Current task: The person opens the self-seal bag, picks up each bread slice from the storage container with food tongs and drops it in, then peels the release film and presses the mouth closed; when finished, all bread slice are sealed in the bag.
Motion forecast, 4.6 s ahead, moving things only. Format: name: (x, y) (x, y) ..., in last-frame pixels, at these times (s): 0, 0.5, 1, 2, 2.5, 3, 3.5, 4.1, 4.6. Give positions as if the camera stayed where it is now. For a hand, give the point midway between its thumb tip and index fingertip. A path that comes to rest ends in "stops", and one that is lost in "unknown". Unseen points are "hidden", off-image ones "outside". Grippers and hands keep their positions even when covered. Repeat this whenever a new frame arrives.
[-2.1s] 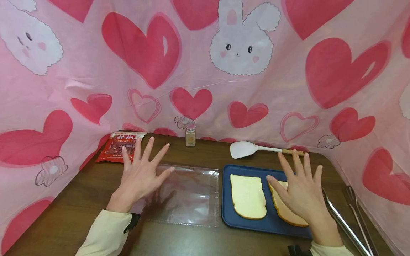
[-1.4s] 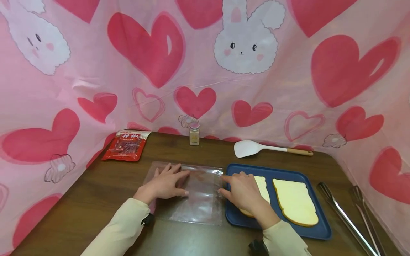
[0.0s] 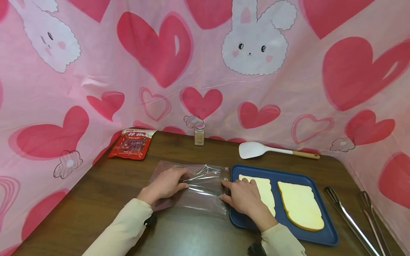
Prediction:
metal food tongs: (364, 225) (364, 225) (364, 225) (364, 225) (364, 225) (366, 232) (363, 221) (302, 218) (282, 228)
left hand: (188, 184) (185, 180) (182, 169) (183, 176) stops
right hand: (222, 193) (222, 193) (222, 193) (253, 181) (356, 214) (365, 235) (357, 213) (300, 221) (282, 232)

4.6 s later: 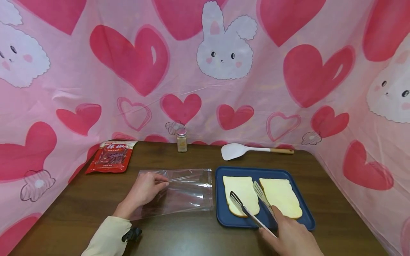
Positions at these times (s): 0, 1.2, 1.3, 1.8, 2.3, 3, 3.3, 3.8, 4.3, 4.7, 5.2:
metal food tongs: (263, 215) (263, 219) (265, 219) (265, 218) (265, 216) (262, 219) (262, 219) (259, 209) (253, 206) (246, 202) (240, 197)
slice of white bread: (241, 196) (240, 194) (241, 194) (242, 194) (241, 193) (239, 191) (238, 191) (230, 188) (220, 193) (214, 194) (209, 194)
right hand: (267, 224) (268, 233) (270, 232) (271, 229) (271, 228) (267, 231) (268, 230) (269, 218) (260, 211) (255, 205) (250, 198)

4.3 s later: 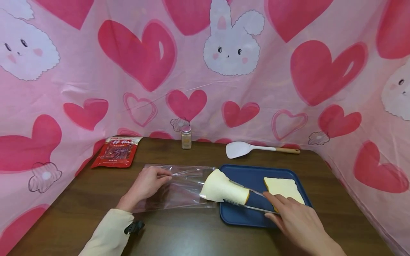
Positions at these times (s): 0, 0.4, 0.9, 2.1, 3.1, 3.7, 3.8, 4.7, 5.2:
metal food tongs: (258, 202) (251, 197) (246, 192) (226, 187) (214, 189) (215, 187) (214, 188) (203, 187) (202, 189)
slice of white bread: (224, 189) (219, 189) (214, 189) (193, 187) (183, 187) (183, 186) (182, 185) (173, 185) (171, 187)
right hand: (265, 209) (260, 203) (255, 196) (231, 191) (221, 191) (222, 190) (221, 190) (211, 189) (209, 190)

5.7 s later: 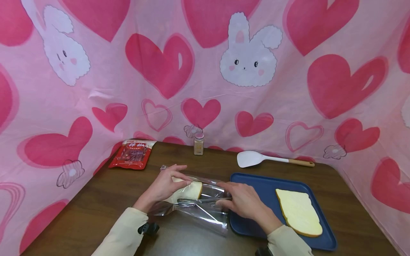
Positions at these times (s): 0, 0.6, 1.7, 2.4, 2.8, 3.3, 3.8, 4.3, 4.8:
metal food tongs: (209, 194) (209, 194) (226, 194) (254, 195) (290, 204) (320, 230) (321, 239) (318, 240) (325, 237)
right hand: (216, 196) (216, 196) (232, 196) (262, 201) (297, 211) (329, 245) outside outside (334, 255)

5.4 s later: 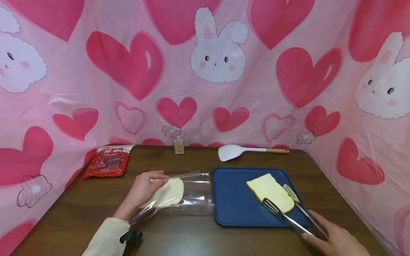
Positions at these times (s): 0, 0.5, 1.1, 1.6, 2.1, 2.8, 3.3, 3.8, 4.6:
metal food tongs: (300, 216) (300, 218) (299, 218) (293, 216) (271, 194) (252, 194) (246, 190) (243, 186) (234, 184)
slice of white bread: (271, 193) (271, 194) (269, 191) (262, 187) (236, 178) (217, 186) (210, 188) (209, 187) (199, 185)
right hand: (310, 230) (308, 232) (307, 232) (303, 230) (279, 204) (262, 199) (254, 195) (251, 188) (240, 186)

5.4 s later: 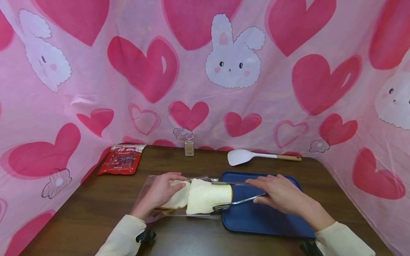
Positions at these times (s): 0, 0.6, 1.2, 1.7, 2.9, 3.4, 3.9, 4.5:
metal food tongs: (243, 193) (242, 195) (228, 194) (216, 192) (210, 193) (206, 192) (206, 193) (203, 192)
slice of white bread: (175, 197) (174, 197) (169, 201) (168, 206) (168, 210) hidden hidden hidden
slice of white bread: (209, 196) (207, 197) (194, 195) (186, 194) (180, 196) (178, 194) stops
left hand: (184, 185) (185, 185) (185, 182) (185, 181) (185, 178) stops
right hand: (250, 195) (249, 199) (234, 196) (224, 194) (217, 193) (216, 193) (214, 195) (212, 194)

